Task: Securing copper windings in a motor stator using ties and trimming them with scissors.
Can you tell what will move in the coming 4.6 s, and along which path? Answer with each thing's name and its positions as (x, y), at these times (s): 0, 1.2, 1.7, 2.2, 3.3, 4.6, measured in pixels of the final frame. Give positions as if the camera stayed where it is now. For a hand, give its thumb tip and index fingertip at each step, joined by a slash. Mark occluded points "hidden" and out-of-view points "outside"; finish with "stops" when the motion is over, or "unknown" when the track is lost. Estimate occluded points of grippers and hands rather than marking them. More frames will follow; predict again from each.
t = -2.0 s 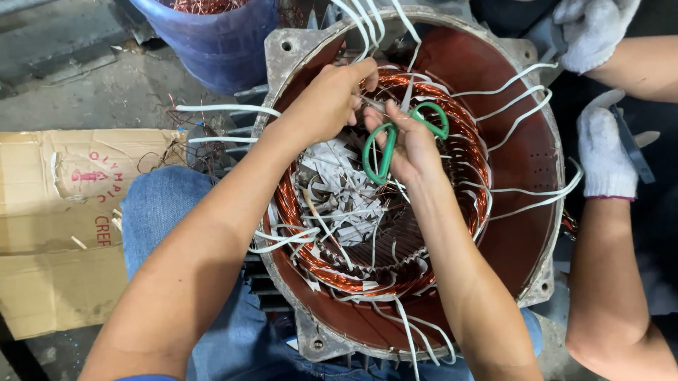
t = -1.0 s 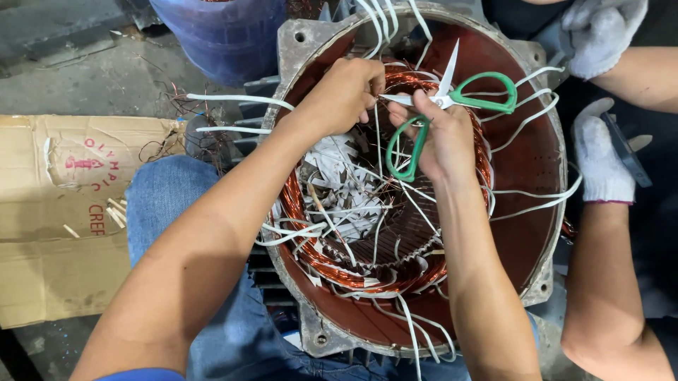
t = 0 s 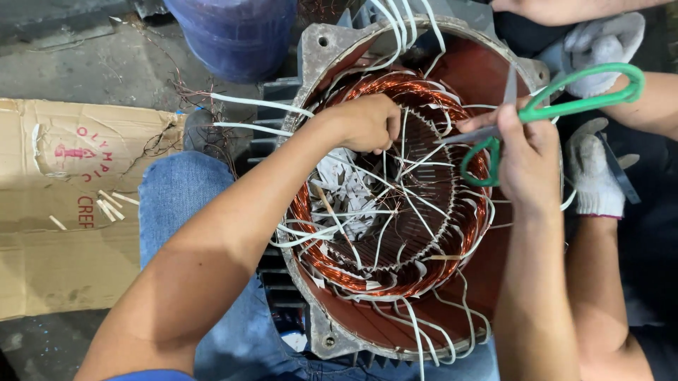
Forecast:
green-handled scissors: (517, 123) (444, 138) (436, 143) (478, 119) (461, 138) (448, 172)
left hand: (386, 144)/(389, 144) (380, 183)/(379, 161) (384, 178)/(377, 167) (380, 156)/(387, 152) (381, 146)/(381, 151) (379, 144)/(385, 145)
right hand: (505, 107)/(489, 117) (413, 158)/(416, 151) (407, 160)/(420, 162) (433, 150)/(436, 139) (443, 123)/(443, 120) (419, 165)/(417, 150)

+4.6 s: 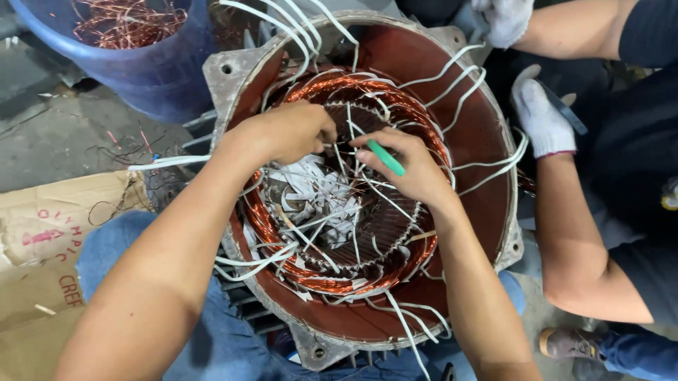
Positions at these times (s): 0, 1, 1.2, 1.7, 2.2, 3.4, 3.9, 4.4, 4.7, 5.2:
green-handled scissors: (386, 158) (368, 143) (367, 145) (345, 166) (401, 131) (359, 123) (376, 105) (379, 131) (357, 133) (352, 130)
left hand: (315, 148)/(323, 147) (323, 149)/(323, 151) (321, 143)/(320, 143) (301, 147)/(293, 144) (317, 166)/(305, 165) (324, 166)/(313, 156) (314, 160)/(293, 148) (290, 122)/(293, 129) (278, 121)/(287, 123) (300, 121)/(293, 123)
right hand: (355, 160)/(351, 144) (343, 152)/(342, 149) (344, 151)/(342, 145) (333, 167)/(330, 157) (371, 159)/(354, 132) (327, 155)/(328, 154) (334, 128)/(336, 124) (336, 140)/(336, 139) (327, 147)/(324, 145) (323, 146)/(317, 145)

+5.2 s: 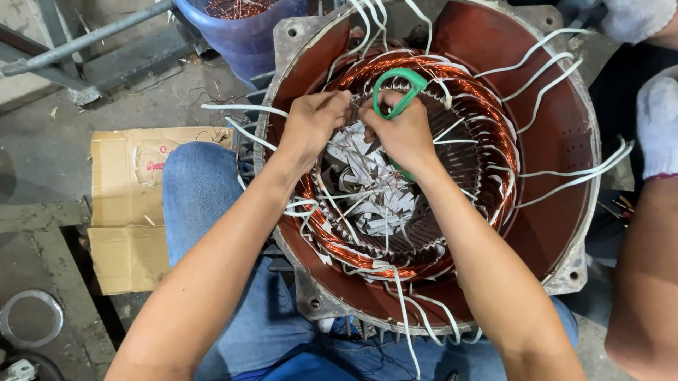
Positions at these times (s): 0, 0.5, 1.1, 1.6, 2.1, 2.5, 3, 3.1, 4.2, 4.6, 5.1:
green-handled scissors: (397, 106) (404, 104) (433, 93) (451, 101) (427, 111) (430, 113) (427, 100) (419, 113) (381, 140) (414, 109) (490, 124)
left hand: (348, 91)/(347, 96) (357, 95)/(350, 92) (347, 91)/(355, 95) (360, 140)/(360, 112) (359, 45)/(345, 65) (368, 56)/(367, 69) (372, 45)/(371, 60) (369, 42)/(367, 57) (371, 42)/(372, 62) (366, 48)/(366, 57) (331, 78)/(333, 94)
right hand: (365, 118)/(360, 116) (365, 114)/(365, 113) (393, 105)/(388, 104) (408, 95)/(409, 83) (392, 106)/(390, 100) (399, 102)/(399, 95) (389, 100)/(388, 95) (388, 94)/(387, 87) (381, 112)/(379, 100) (389, 104)/(389, 90) (453, 153)/(437, 148)

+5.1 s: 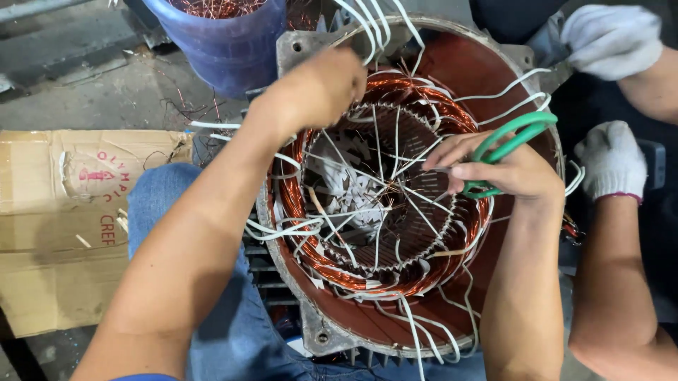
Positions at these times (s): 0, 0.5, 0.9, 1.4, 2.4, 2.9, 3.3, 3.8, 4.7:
green-handled scissors: (496, 153) (475, 151) (472, 150) (471, 149) (469, 151) (469, 148) (452, 149) (457, 171) hidden
left hand: (339, 94)/(340, 111) (327, 170)/(321, 156) (328, 177)/(321, 169) (330, 164)/(330, 143) (334, 150)/(346, 132) (331, 164)/(340, 141) (354, 179)/(351, 171) (435, 183)/(426, 169) unknown
right hand: (460, 178)/(445, 171) (437, 171)/(431, 170) (435, 172)/(429, 171) (433, 172)/(426, 171) (433, 175)/(424, 170) (431, 170)/(419, 150) (421, 175)/(419, 131) (440, 141)/(435, 107) (441, 149)/(478, 121)

